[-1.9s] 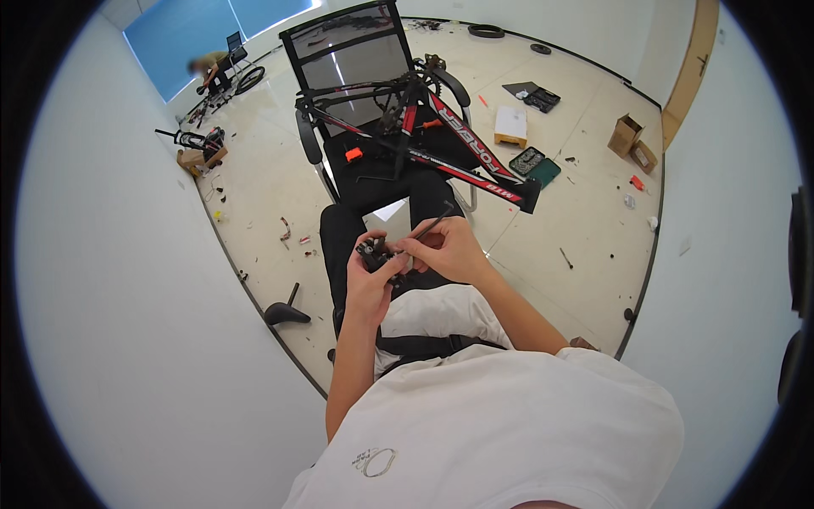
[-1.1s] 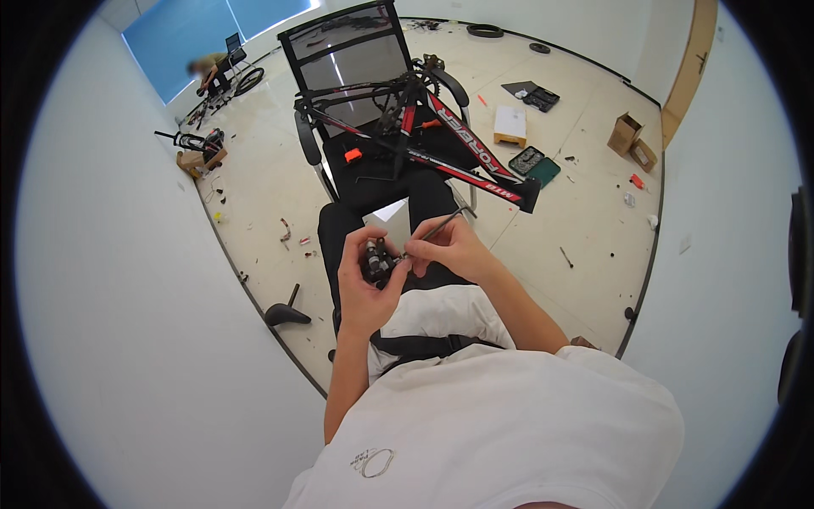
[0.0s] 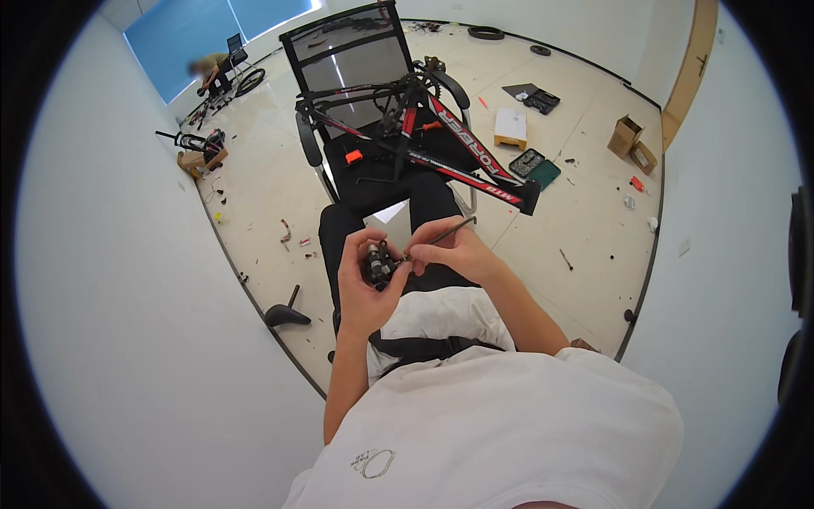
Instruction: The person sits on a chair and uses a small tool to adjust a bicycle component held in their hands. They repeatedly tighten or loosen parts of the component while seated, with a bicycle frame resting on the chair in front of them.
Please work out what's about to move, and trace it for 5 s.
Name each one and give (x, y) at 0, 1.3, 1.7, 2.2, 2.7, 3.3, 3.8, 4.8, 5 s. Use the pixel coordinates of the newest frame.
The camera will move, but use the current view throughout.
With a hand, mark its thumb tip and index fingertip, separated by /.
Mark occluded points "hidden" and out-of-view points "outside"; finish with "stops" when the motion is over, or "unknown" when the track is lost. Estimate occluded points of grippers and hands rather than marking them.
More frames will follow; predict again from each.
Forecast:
black brake caliper: (380, 263) (375, 265) (374, 264) (355, 258) (347, 259) (342, 261) (342, 261) (399, 276) (377, 268)
long black hex key: (445, 233) (448, 235) (448, 235) (443, 212) (412, 254) (396, 255) (396, 256) (409, 245) (403, 273)
left hand: (409, 263)/(384, 235) (404, 263)/(379, 235) (403, 263)/(379, 236) (386, 261)/(362, 232) (372, 261)/(348, 226) (366, 262)/(340, 228) (365, 264)/(346, 228) (421, 274)/(418, 259) (393, 255)/(392, 248)
right hand: (414, 253)/(413, 255) (412, 251)/(418, 254) (419, 258)/(414, 250) (424, 238)/(428, 245) (425, 282)/(454, 299) (421, 272)/(451, 288) (419, 270)/(447, 284) (397, 234)/(389, 242) (405, 329)/(392, 324)

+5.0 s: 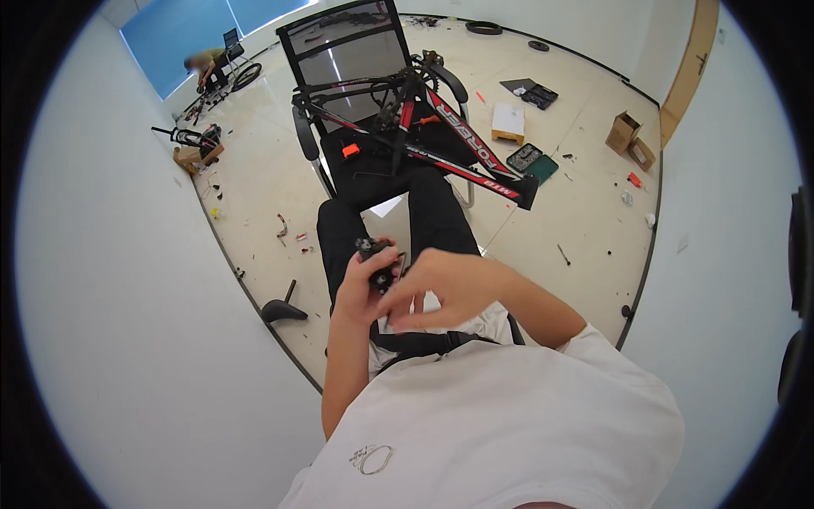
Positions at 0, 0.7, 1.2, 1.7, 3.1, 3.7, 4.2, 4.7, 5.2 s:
black brake caliper: (375, 262) (385, 274) (352, 260) (357, 258) (382, 261) (384, 261) stops
left hand: (392, 249)/(390, 242) (402, 266)/(399, 253) (364, 245)/(361, 233) (362, 243)/(363, 232) (381, 254)/(379, 237) (385, 254)/(383, 237) (390, 255)/(390, 239) stops
right hand: (403, 325)/(391, 320) (391, 258)/(363, 239) (412, 217)/(401, 226) (416, 237)/(410, 249) (406, 263)/(406, 257) (406, 257)/(404, 259) (410, 260)/(408, 251) (407, 263)/(411, 258) (403, 260)/(411, 265)

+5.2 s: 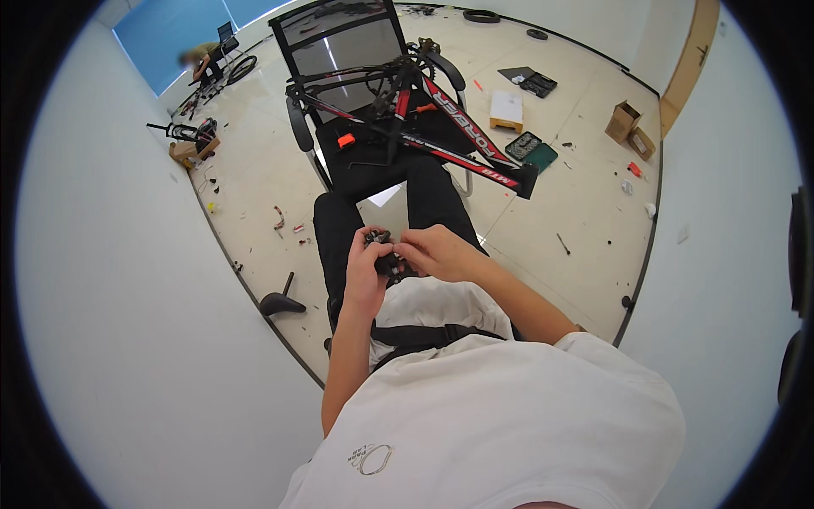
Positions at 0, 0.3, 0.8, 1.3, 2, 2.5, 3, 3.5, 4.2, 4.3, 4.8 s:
black brake caliper: (384, 256) (378, 255) (380, 256) (383, 256) (390, 259) (392, 260) (392, 260) (393, 263) (365, 270) (362, 281) (350, 280)
left hand: (384, 246)/(385, 232) (375, 243)/(377, 230) (376, 243)/(381, 231) (379, 243)/(383, 232) (387, 244)/(389, 235) (388, 245)/(395, 238) (387, 244)/(394, 238) (387, 247)/(397, 242) (343, 247)/(362, 243) (345, 259)/(362, 252) (332, 256)/(353, 253)
right hand: (399, 252)/(407, 256) (401, 255)/(399, 247) (405, 249)/(405, 252) (408, 255)/(407, 249) (414, 255)/(412, 250) (416, 257)/(413, 251) (409, 260)/(415, 255) (410, 267)/(410, 259) (378, 212)/(383, 215) (381, 207)/(386, 208) (370, 177)/(373, 171)

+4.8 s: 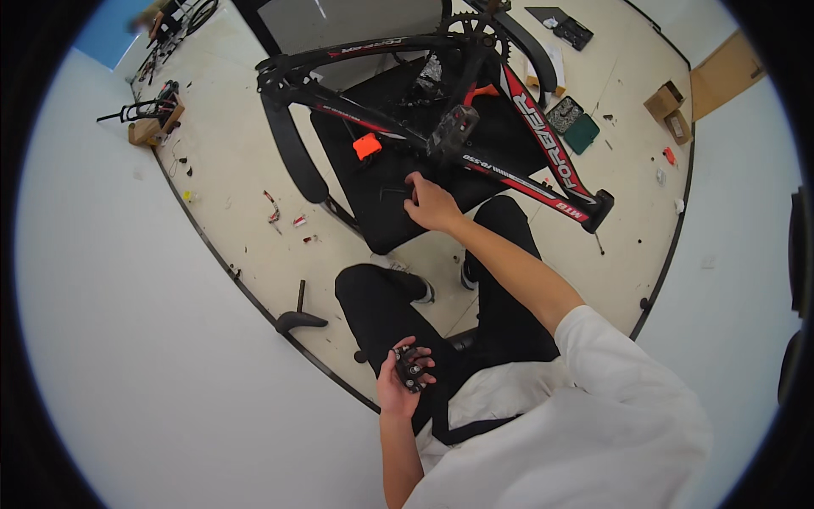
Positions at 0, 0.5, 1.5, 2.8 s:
black brake caliper: (410, 366) (381, 191) (402, 158) (402, 158)
small black hex key: (396, 191) hidden hidden (493, 293)
black and silver bicycle component: (427, 84) (427, 84) (413, 101) (449, 318)
left hand: (388, 351)/(410, 339) (382, 181)/(372, 177) (400, 118)/(381, 117) (433, 351)/(444, 333)
right hand: (408, 201)/(411, 189) (405, 212)/(408, 207) (415, 223)/(421, 224) (484, 282)/(485, 291)

